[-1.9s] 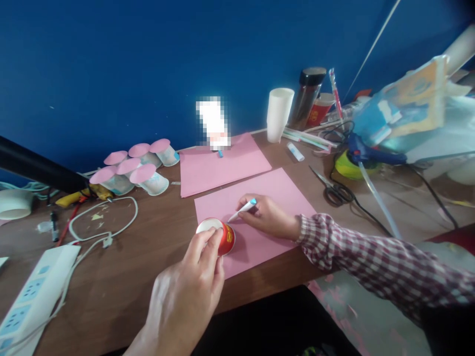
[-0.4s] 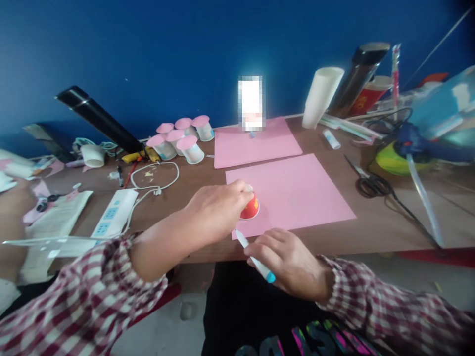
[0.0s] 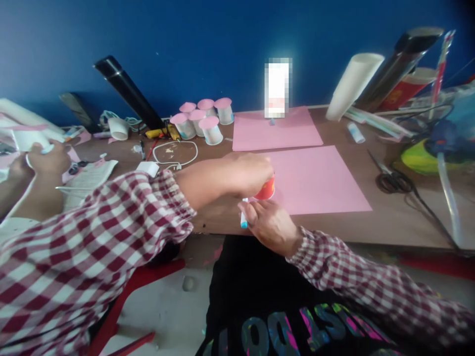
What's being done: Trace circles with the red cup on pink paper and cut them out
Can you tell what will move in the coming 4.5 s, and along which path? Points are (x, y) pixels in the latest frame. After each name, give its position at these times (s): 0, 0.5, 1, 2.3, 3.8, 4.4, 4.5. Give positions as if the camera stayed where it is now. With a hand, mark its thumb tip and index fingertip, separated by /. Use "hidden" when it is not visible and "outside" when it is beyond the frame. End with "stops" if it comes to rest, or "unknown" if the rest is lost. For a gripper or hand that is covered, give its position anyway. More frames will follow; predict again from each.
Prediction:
white marker with blue end: (244, 214) (235, 211) (235, 204) (242, 216) (320, 181) (298, 188) (298, 188)
left hand: (258, 187)/(265, 190) (257, 195)/(266, 190) (257, 194)/(265, 191) (256, 188)/(265, 187) (256, 180)/(269, 183) stops
right hand: (246, 212)/(243, 211) (241, 204)/(238, 200) (240, 201)/(241, 204) (247, 213)/(244, 211) (313, 180)/(304, 179) (297, 190)/(290, 184) (297, 190)/(289, 183)

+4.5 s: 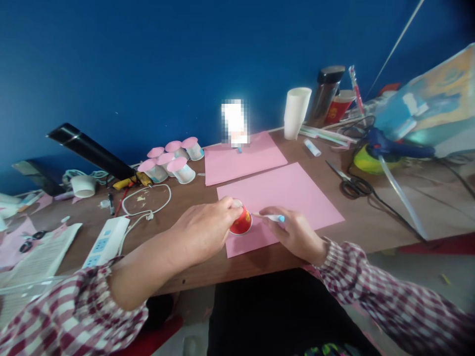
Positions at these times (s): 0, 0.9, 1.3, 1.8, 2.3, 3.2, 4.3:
red paper cup: (240, 220) (239, 222) (239, 221) (237, 219) (212, 188) (274, 208) (277, 203)
white marker with blue end: (269, 218) (261, 248) (254, 256) (280, 268) (329, 232) (304, 186) (296, 182)
left hand: (223, 221)/(240, 219) (225, 222)/(242, 219) (225, 223)/(242, 220) (233, 212)/(239, 213) (210, 194)/(206, 174) (275, 234)/(274, 205) (243, 266)/(244, 250)
right hand: (267, 220)/(260, 214) (257, 249)/(252, 241) (251, 258)/(245, 247) (278, 271)/(268, 266) (320, 235)/(316, 221) (296, 201)/(292, 187) (278, 214)/(283, 185)

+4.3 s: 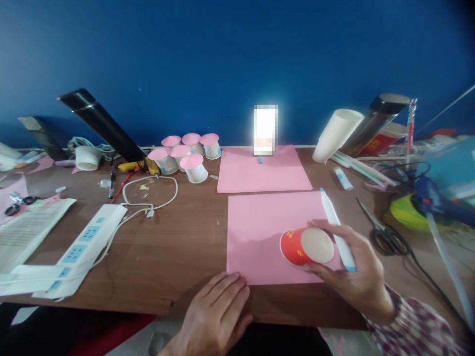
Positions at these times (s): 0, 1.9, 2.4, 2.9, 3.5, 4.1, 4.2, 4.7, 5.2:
red paper cup: (306, 246) (283, 241) (282, 239) stops
white marker with blue end: (337, 229) (309, 228) (309, 227) (307, 227) (299, 222) (299, 222) (299, 220) (309, 225) (299, 184)
right hand: (304, 261)/(318, 226) (291, 257)/(294, 228) (291, 256)/(294, 226) (287, 255)/(293, 228) (277, 249)/(290, 221) (289, 241)/(289, 220) (293, 240)/(289, 220) (294, 250)/(297, 221) (296, 181)/(291, 184)

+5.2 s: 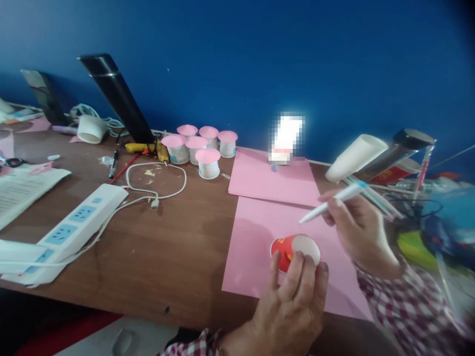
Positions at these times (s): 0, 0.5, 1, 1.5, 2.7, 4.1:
white marker with blue end: (332, 202) (268, 215) (265, 218) (264, 220) (273, 214) (283, 214)
left hand: (319, 299)/(325, 268) (316, 296)/(323, 271) stops
right hand: (330, 199)/(321, 200) (264, 216)/(269, 222) (261, 222)/(269, 227) (260, 224)/(267, 229) (270, 217)/(274, 226) (281, 215)/(281, 219)

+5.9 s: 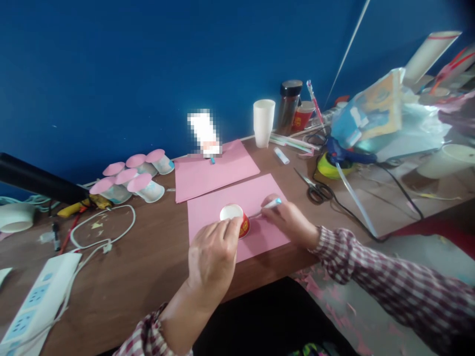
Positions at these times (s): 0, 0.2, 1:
white marker with blue end: (266, 208) (266, 220) (266, 250)
right hand: (264, 209)/(265, 212) (262, 222)/(262, 222) (263, 252)/(262, 251)

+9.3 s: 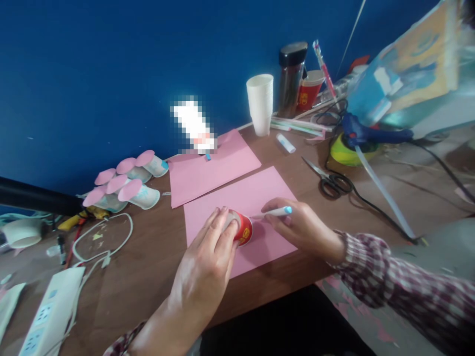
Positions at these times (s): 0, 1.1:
white marker with blue end: (273, 214) (272, 260)
right hand: (270, 215)/(265, 214) (268, 259)/(260, 256)

